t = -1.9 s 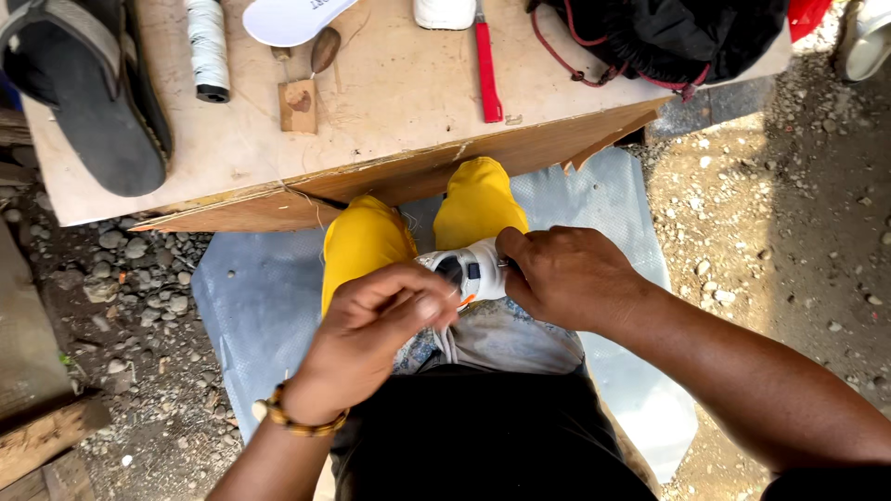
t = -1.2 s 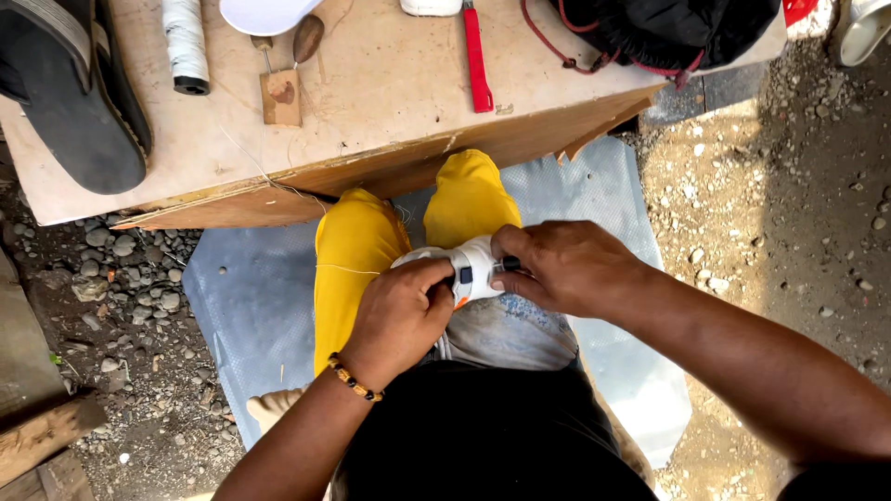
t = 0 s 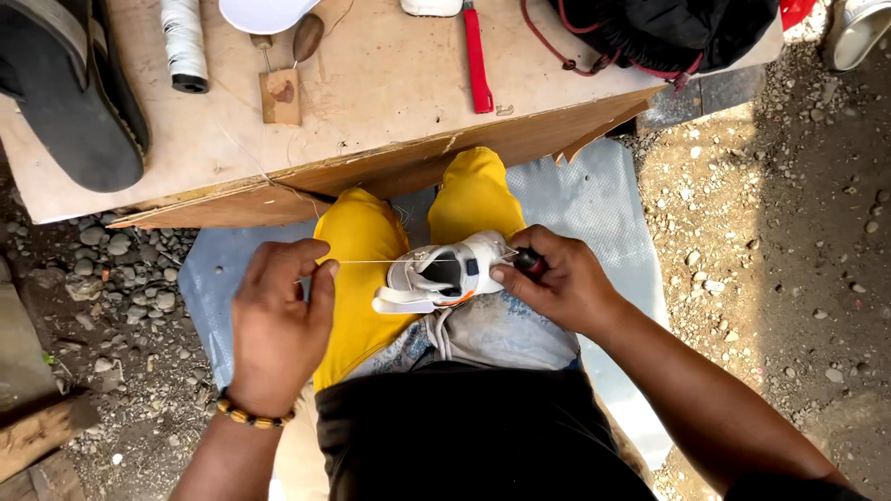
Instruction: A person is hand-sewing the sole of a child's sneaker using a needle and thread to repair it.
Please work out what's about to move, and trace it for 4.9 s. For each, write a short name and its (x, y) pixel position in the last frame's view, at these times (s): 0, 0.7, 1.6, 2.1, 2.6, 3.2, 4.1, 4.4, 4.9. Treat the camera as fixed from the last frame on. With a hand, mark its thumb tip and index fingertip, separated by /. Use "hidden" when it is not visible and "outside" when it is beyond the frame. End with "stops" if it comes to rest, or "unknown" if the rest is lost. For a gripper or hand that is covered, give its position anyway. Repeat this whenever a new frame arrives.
white child's sneaker with orange swoosh: (445, 274) (452, 277) (467, 273) (462, 272) (462, 271) (469, 269) (452, 272) (446, 273) (468, 267)
dark-handled stitching awl: (526, 260) (543, 260) (534, 255) (537, 259) (612, 223) (547, 290) (506, 274) (517, 263) (513, 265)
white sewing thread strand: (365, 262) (372, 277) (428, 286) (434, 280) (526, 266) (342, 294) (375, 288) (385, 286) (356, 258)
left hand: (326, 266)/(324, 252) (344, 284)/(344, 271) (438, 299)/(433, 282) (447, 292)/(407, 292) (467, 304)/(452, 268) (471, 275)/(481, 277) (463, 291)/(469, 291) (367, 318)/(368, 297) (442, 283)/(462, 273)
right hand: (497, 274)/(510, 255) (537, 265)/(520, 251) (524, 259)/(500, 219) (500, 282)/(520, 263) (598, 234)/(587, 219) (531, 291)/(512, 268) (504, 287)/(505, 267) (519, 269)/(513, 254) (510, 268)/(513, 254)

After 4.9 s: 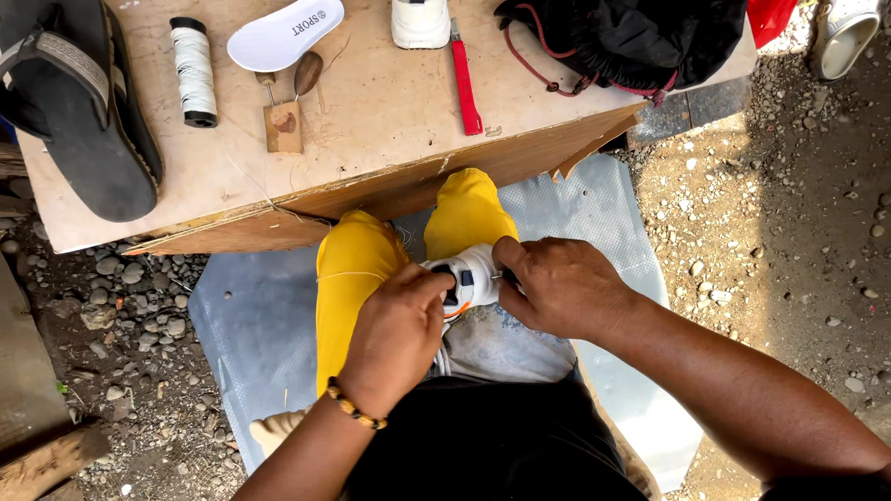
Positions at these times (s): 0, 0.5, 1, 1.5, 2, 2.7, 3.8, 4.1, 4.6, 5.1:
dark-handled stitching awl: (505, 276) (519, 272) (546, 266) (533, 265) (534, 268) (606, 239) (590, 225) (541, 290) (533, 283) (523, 276)
white sewing thread strand: (355, 274) (356, 275) (360, 289) (371, 279) (364, 282) (372, 298) (505, 245) (347, 287) stops
left hand: (437, 295)/(457, 285) (448, 293)/(457, 281) (454, 301)/(462, 282) (332, 283)/(338, 265) (320, 286)/(327, 270) (344, 304)/(343, 322) (437, 318)/(418, 288) (456, 274)/(443, 273) (464, 279)/(463, 288) (466, 286)/(462, 298)
right hand: (502, 279)/(506, 266) (502, 278)/(528, 259) (508, 290)/(520, 267) (522, 267)/(515, 251) (537, 274)/(522, 262) (598, 264)/(568, 231) (569, 221)/(568, 214) (522, 300)/(508, 266) (518, 282)/(497, 258) (517, 270)/(493, 260)

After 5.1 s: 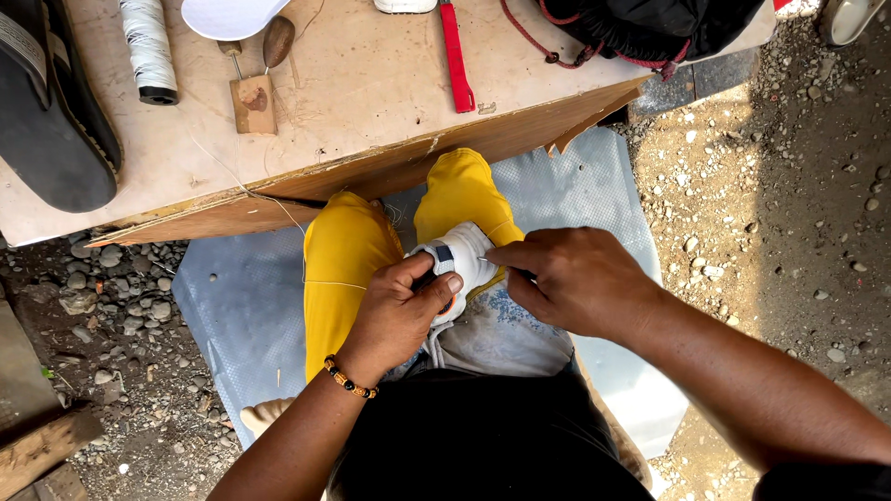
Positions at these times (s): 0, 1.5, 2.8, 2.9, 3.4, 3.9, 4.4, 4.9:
white child's sneaker with orange swoosh: (454, 267) (454, 279) (439, 286) (438, 288) (440, 288) (440, 288) (453, 279) (455, 276)
dark-handled stitching awl: (518, 271) (493, 265) (515, 255) (514, 261) (519, 260) (591, 265) (528, 265) (511, 256)
white sewing thread strand: (334, 284) (332, 265) (378, 255) (370, 266) (378, 274) (391, 282) (420, 291) (338, 270)
left hand: (457, 278)/(453, 291) (431, 290)/(444, 283) (327, 261)/(330, 243) (329, 273)/(335, 255) (347, 288)/(341, 269) (374, 297)/(355, 322) (434, 305)/(426, 287) (440, 296)/(436, 279)
right hand: (512, 265)/(486, 253) (489, 271)/(495, 257) (482, 278)/(501, 247) (490, 278)/(500, 253) (515, 264)/(494, 253) (584, 268)/(565, 265) (515, 270)/(501, 251) (521, 261)/(509, 255)

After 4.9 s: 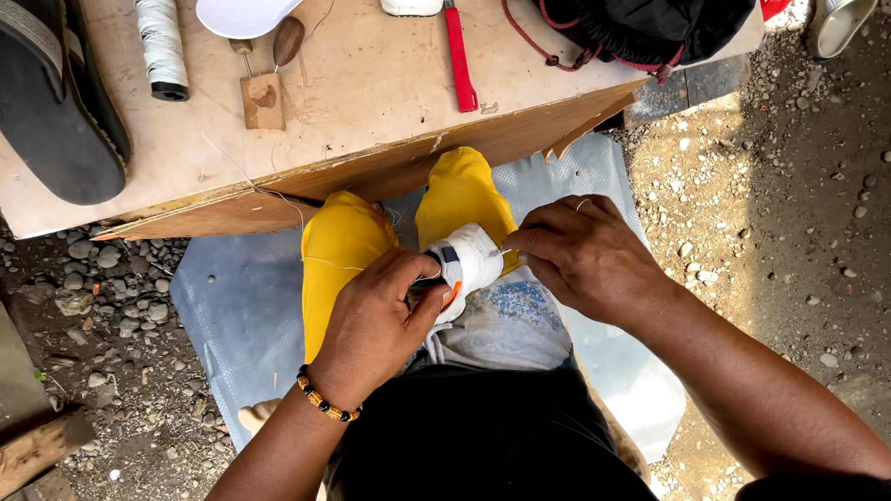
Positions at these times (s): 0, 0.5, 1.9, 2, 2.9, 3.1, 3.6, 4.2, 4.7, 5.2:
white child's sneaker with orange swoosh: (458, 269) (460, 265) (448, 275) (454, 272) (449, 274) (447, 272) (441, 275) (443, 301) (458, 311) (465, 313)
dark-handled stitching awl: (512, 249) hidden (570, 210) (556, 226) (518, 276) (497, 268) (481, 266) (505, 249) (505, 258) (510, 265)
white sewing thread strand: (341, 264) hidden (325, 278) (331, 279) (331, 279) (331, 279) (331, 279) (331, 279) (370, 282) (348, 278)
left hand: (443, 288)/(439, 271) (450, 287)/(433, 288) (439, 294)/(426, 267) (455, 293)/(445, 270) (445, 282)/(443, 289) (443, 283)/(439, 292) (447, 298)/(445, 286) (401, 341)/(395, 344) (305, 272)/(315, 273) (438, 310)/(429, 281)

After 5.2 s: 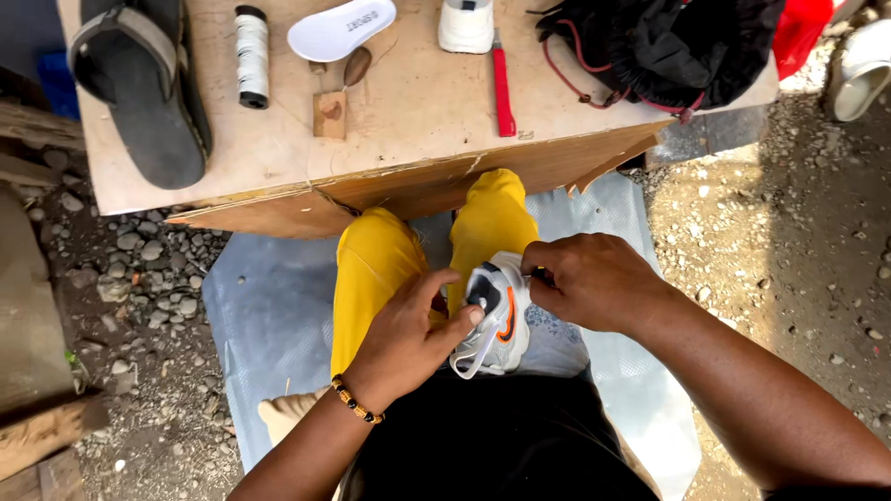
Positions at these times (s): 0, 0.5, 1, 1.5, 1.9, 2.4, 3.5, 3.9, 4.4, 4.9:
white child's sneaker with orange swoosh: (493, 315) (490, 317) (491, 316) (500, 313) (496, 313) (496, 310) (456, 304) (445, 302) (477, 288) (483, 289)
dark-handled stitching awl: (537, 274) (545, 277) (543, 273) (543, 274) (535, 275) (533, 274) (494, 259) (482, 247) (547, 254) (538, 250)
white sewing thread strand: (390, 271) (394, 290) (434, 324) (368, 296) (370, 305) (368, 304) hidden hidden (370, 259) (371, 263)
left hand: (471, 307)/(461, 283) (421, 391)/(418, 388) (408, 329)/(417, 322) (484, 296)/(495, 284) (483, 304)/(496, 300) (475, 317)/(490, 299) (418, 302)/(429, 283) (383, 275)/(371, 251) (484, 297)/(472, 242) (490, 299)/(471, 247)
right hand: (527, 279)/(531, 278) (541, 287)/(533, 275) (539, 276)/(532, 270) (538, 277)/(547, 271) (527, 279)/(551, 275) (526, 283)/(545, 272) (472, 277)/(494, 261) (471, 259)/(474, 244) (534, 265)/(522, 251) (533, 254)/(514, 241)

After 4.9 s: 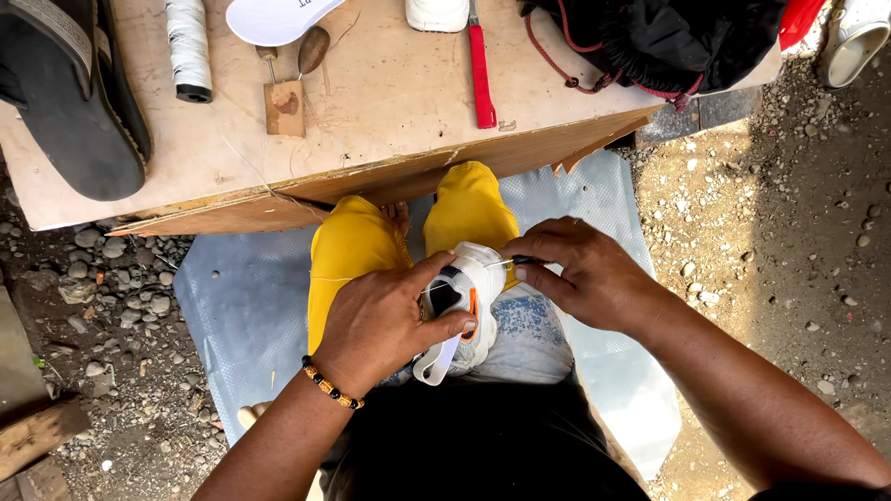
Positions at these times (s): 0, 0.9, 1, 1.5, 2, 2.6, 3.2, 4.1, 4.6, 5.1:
white child's sneaker with orange swoosh: (464, 303) (457, 304) (460, 305) (460, 304) (425, 295) (427, 300) (423, 307) (429, 293) (433, 298) (428, 303)
dark-handled stitching awl: (522, 259) (532, 270) (527, 269) (514, 263) (735, 181) (541, 259) (460, 246) (469, 253) (470, 253) hidden
white sewing thread strand: (341, 278) (418, 301) (425, 304) (429, 303) (473, 217) (461, 255) (346, 303) (373, 257) (381, 262) (385, 264)
left hand: (471, 318)/(450, 255) (454, 317)/(439, 259) (455, 320)/(441, 262) (458, 323)/(446, 263) (415, 288)/(381, 288) (423, 304)/(395, 262) (303, 323)/(281, 358) (424, 287)/(425, 285) (419, 300)/(421, 291) (416, 304)/(421, 284)
right hand: (517, 263)/(497, 250) (521, 276)/(500, 258) (515, 271)/(498, 252) (521, 267)/(505, 262) (743, 177)/(736, 140) (514, 235)/(523, 263) (427, 270)/(468, 254) (454, 257)/(431, 239) (459, 253)/(431, 240) (432, 259)/(430, 256)

